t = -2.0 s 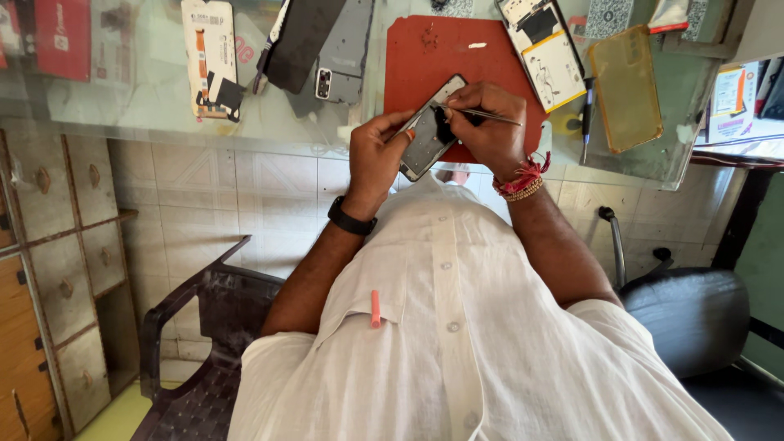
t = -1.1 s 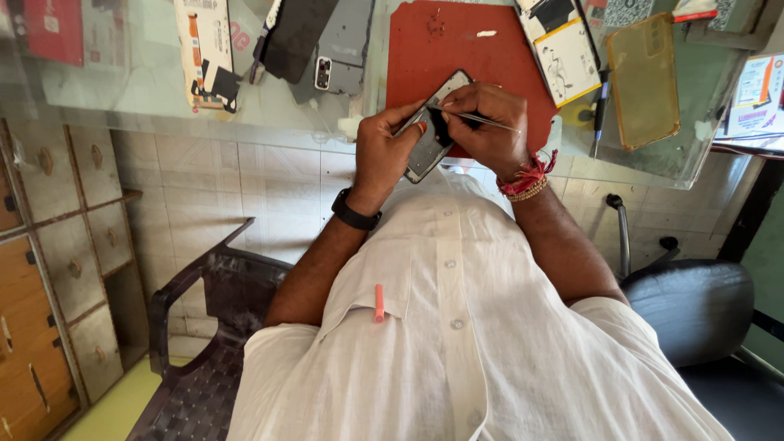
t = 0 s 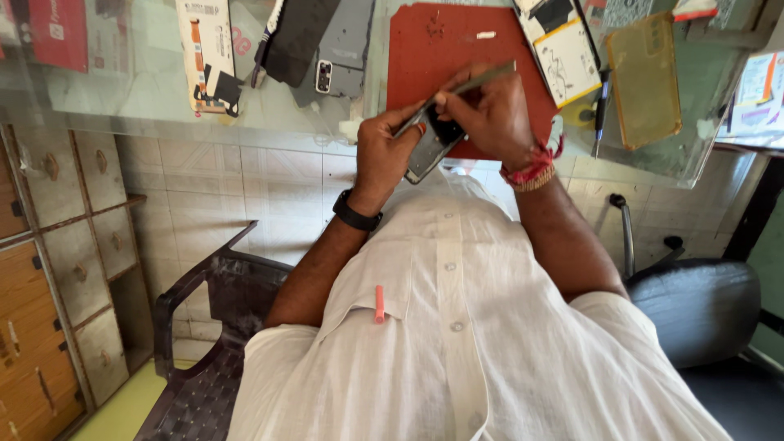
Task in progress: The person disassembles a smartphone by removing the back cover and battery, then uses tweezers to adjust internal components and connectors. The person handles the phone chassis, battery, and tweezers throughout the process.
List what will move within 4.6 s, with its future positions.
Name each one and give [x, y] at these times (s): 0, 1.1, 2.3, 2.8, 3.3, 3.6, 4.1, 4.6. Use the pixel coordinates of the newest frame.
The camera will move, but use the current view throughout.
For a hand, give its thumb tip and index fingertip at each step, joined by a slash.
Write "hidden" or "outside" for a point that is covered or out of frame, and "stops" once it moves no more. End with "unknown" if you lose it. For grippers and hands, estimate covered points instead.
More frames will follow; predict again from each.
metal tweezers: [473, 83] [503, 66] [472, 122] [472, 120] [472, 121] [474, 117] stops
right hand: [444, 97]/[451, 95] [469, 66]/[470, 75] [443, 117]/[446, 111] [443, 117]/[445, 110] [443, 117]/[446, 111] [446, 114]/[447, 110] stops

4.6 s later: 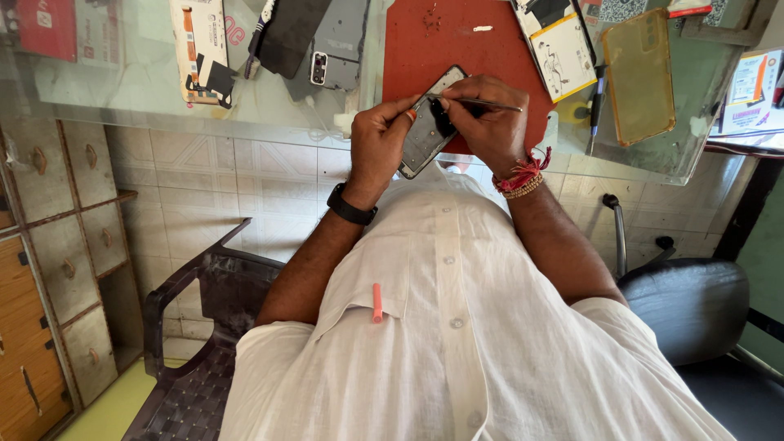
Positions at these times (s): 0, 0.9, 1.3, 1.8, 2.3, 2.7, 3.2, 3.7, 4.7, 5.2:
metal tweezers: [478, 103] [483, 101] [482, 99] [485, 102] [492, 88] [496, 89] [498, 87] [497, 88] stops
left hand: [411, 112]/[420, 96] [422, 108]/[432, 83] stops
right hand: [447, 102]/[448, 95] [459, 94]/[461, 88] [457, 94]/[459, 89] [458, 95]/[459, 91] [461, 87]/[464, 80] [466, 82]/[468, 77] [469, 77]/[471, 71] [473, 75]/[476, 71] stops

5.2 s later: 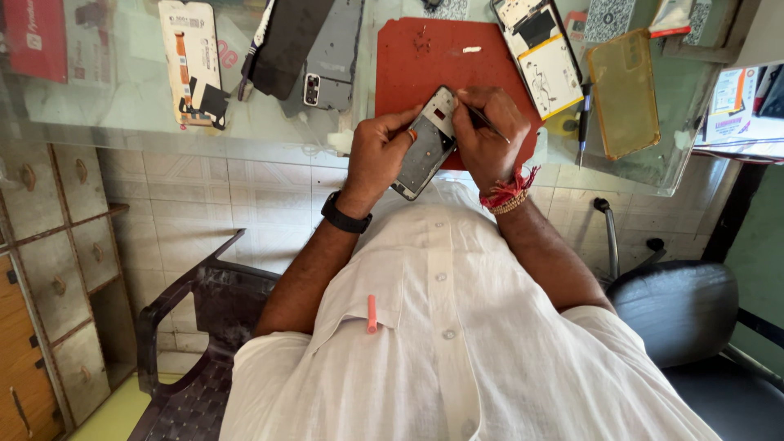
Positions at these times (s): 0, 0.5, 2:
metal tweezers: [481, 118] [483, 115] [497, 104]

